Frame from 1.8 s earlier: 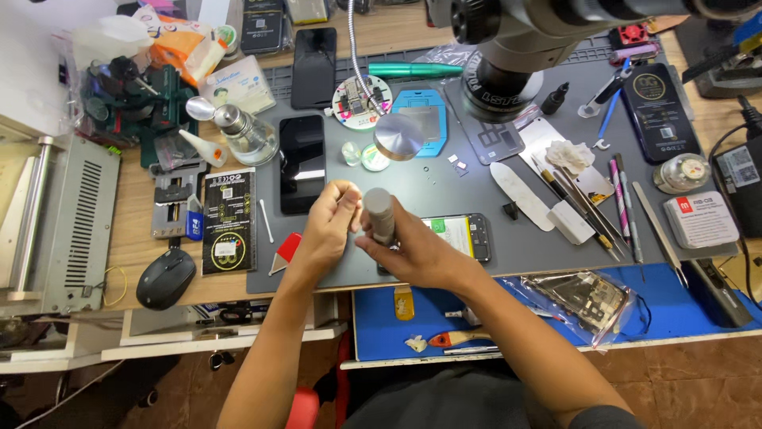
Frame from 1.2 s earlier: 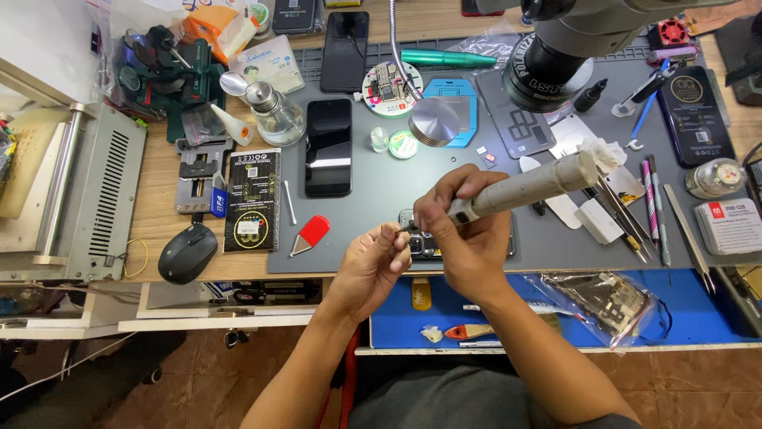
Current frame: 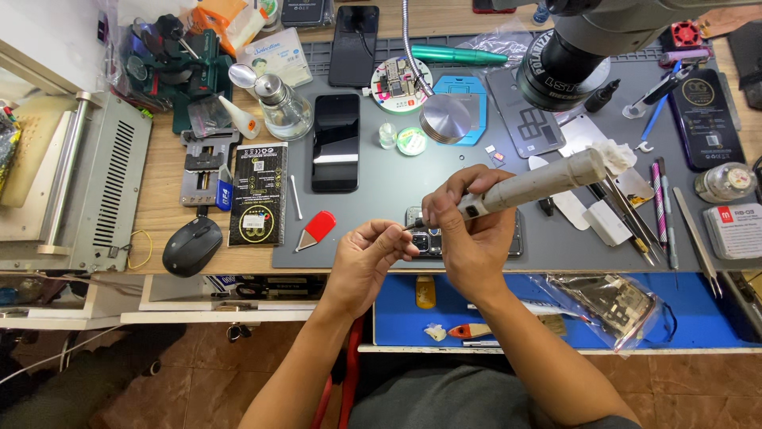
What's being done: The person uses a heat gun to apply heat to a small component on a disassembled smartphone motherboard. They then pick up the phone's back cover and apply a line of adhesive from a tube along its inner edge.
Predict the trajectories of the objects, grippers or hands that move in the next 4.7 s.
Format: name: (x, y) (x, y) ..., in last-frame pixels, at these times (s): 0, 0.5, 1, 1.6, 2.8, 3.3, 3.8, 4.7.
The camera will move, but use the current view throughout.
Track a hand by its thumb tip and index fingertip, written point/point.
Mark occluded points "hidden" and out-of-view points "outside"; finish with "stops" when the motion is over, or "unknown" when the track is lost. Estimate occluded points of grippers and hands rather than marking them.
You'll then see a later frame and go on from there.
grey electric screwdriver: (520, 191) (525, 192) (525, 194) (504, 177) (518, 182) (610, 212) (593, 233) (572, 214)
left hand: (395, 229)/(402, 229) (392, 227)/(403, 229) (392, 228)/(403, 230) (402, 231)/(409, 234) (412, 235)/(412, 234) (412, 241)/(419, 243) (427, 242)/(436, 251) (417, 235)/(427, 242)
right hand: (442, 192)/(475, 186) (443, 194)/(477, 188) (443, 195)/(476, 190) (430, 189)/(458, 180) (444, 191)/(474, 185) (512, 207)/(554, 201) (499, 223)/(543, 223) (481, 211)/(521, 209)

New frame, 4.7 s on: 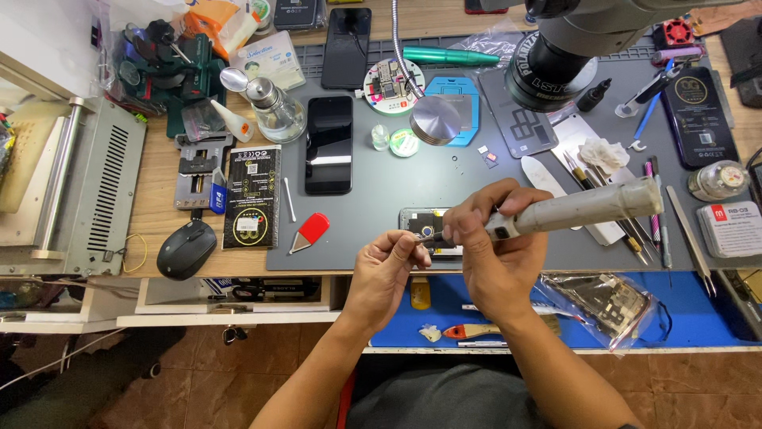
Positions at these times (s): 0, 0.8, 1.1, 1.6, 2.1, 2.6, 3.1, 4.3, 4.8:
grey electric screwdriver: (556, 213) (541, 212) (527, 195) (513, 189) (509, 192) (449, 190) (411, 194) (433, 188) (447, 183)
left hand: (408, 235)/(419, 242) (409, 239)/(415, 241) (406, 238)/(413, 241) (405, 239)/(411, 238) (409, 242)/(407, 234) (391, 245)/(399, 238) (382, 246)/(393, 239) (395, 240)/(392, 238) (392, 234)/(392, 234)
right hand: (467, 211)/(506, 209) (451, 211)/(490, 208) (449, 199)/(481, 194) (438, 195)/(469, 187) (433, 198)/(465, 191) (398, 205)/(420, 198) (379, 219)/(392, 207) (384, 214)/(400, 203) (392, 203)/(412, 193)

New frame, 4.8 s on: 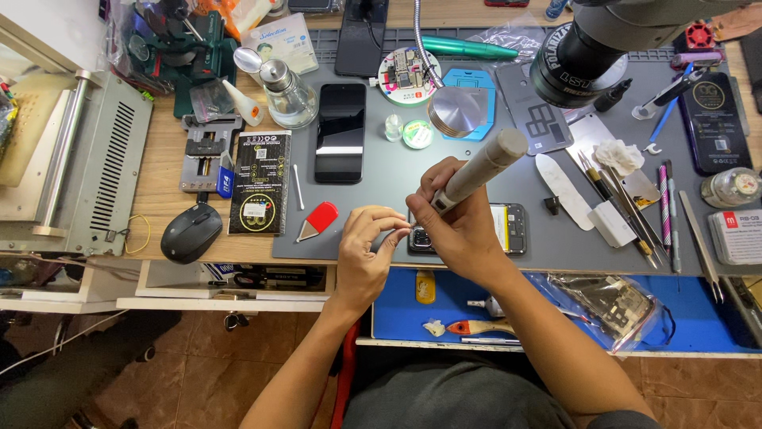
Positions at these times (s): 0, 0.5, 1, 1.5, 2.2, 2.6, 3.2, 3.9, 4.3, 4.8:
grey electric screwdriver: (470, 178) (492, 189) (443, 260) (495, 259) (519, 260) (575, 261) (652, 280) (705, 270) (665, 269) (586, 224)
left hand: (407, 228)/(407, 227) (402, 228)/(406, 231) (420, 245)/(426, 246) (463, 239)/(467, 245) (500, 236)/(499, 242) (548, 248)/(553, 250) (533, 241)/(543, 250) (495, 262)/(505, 269) (485, 261)/(495, 270) (473, 260)/(476, 255)
right hand: (412, 196)/(434, 186) (432, 201)/(448, 186) (443, 257)/(436, 245) (473, 260)/(479, 244) (508, 250)/(522, 245) (544, 259)/(572, 254) (613, 272)/(619, 289) (587, 267)/(634, 264) (557, 263)/(602, 264) (500, 236)/(535, 229)

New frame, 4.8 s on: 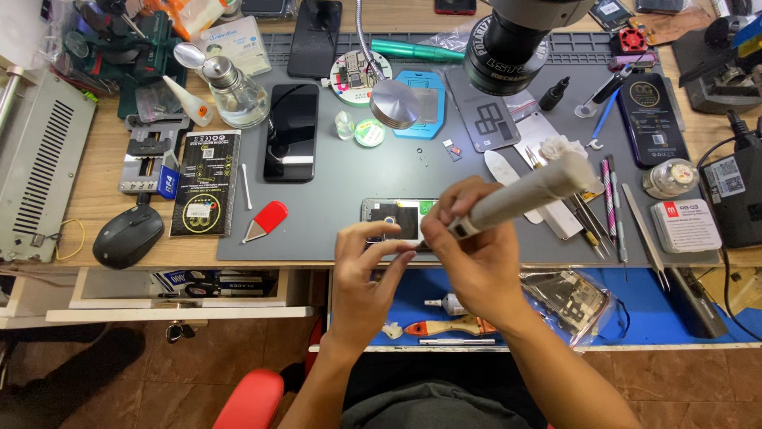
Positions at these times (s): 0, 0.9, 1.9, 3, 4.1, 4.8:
grey electric screwdriver: (506, 204) (392, 169) (357, 177) (408, 174) (616, 197) (531, 196)
left hand: (411, 252)/(413, 246) (349, 246)/(371, 226) (335, 244)/(352, 227) (344, 232)/(353, 208) (418, 225)/(407, 221) (390, 243)/(380, 226)
right hand: (427, 221)/(458, 211) (351, 204)/(364, 189) (332, 211)/(340, 193) (361, 207)/(372, 193) (530, 195)/(565, 192) (450, 202)/(484, 191)

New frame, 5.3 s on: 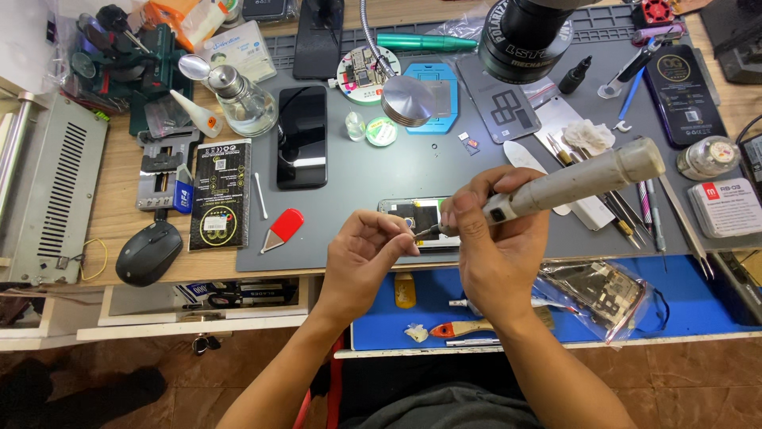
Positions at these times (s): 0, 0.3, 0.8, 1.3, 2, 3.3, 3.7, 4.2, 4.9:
grey electric screwdriver: (552, 191) (542, 177) (422, 187) (404, 196) (401, 202) (616, 181) (623, 193) (627, 190) (596, 192)
left hand: (409, 239)/(396, 232) (409, 247)/(394, 233) (383, 251)/(390, 237) (381, 250)/(386, 240) (358, 230)/(372, 216) (392, 195)/(395, 188) (423, 156)/(426, 152) (409, 152)/(405, 158) (403, 220)/(406, 206)
right hand: (463, 192)/(501, 181) (458, 186)/(490, 172) (379, 225)/(393, 208) (370, 227)/(381, 212) (371, 237)/(377, 223) (533, 185)/(565, 171) (557, 189)/(586, 184) (559, 187)/(589, 180) (482, 195)/(537, 180)

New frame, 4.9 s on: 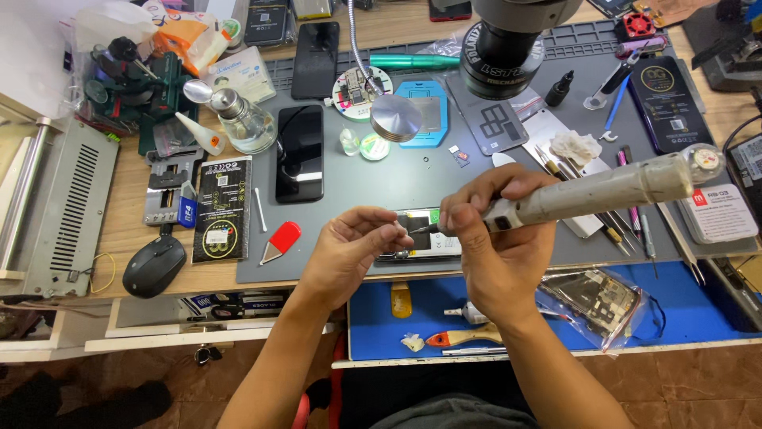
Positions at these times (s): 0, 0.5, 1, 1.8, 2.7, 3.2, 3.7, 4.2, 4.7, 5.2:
grey electric screwdriver: (566, 199) (496, 177) (379, 155) (366, 166) (557, 161) (589, 188) (643, 188) (538, 185) (422, 164) (382, 172)
left hand: (395, 230)/(397, 217) (379, 232)/(375, 214) (361, 230)/(365, 204) (349, 223)/(357, 209) (382, 203)/(383, 196) (424, 167)/(420, 166) (423, 228)/(407, 212) (400, 244)/(387, 227) (370, 234)/(368, 217) (360, 233)/(362, 215)
right hand: (461, 204)/(512, 188) (404, 188)/(445, 174) (342, 191)/(356, 173) (342, 199)/(350, 181) (482, 169)/(512, 160) (530, 189)/(556, 184) (546, 188)/(586, 178) (448, 200)/(484, 182) (372, 191)/(391, 173) (351, 204)/(361, 188)

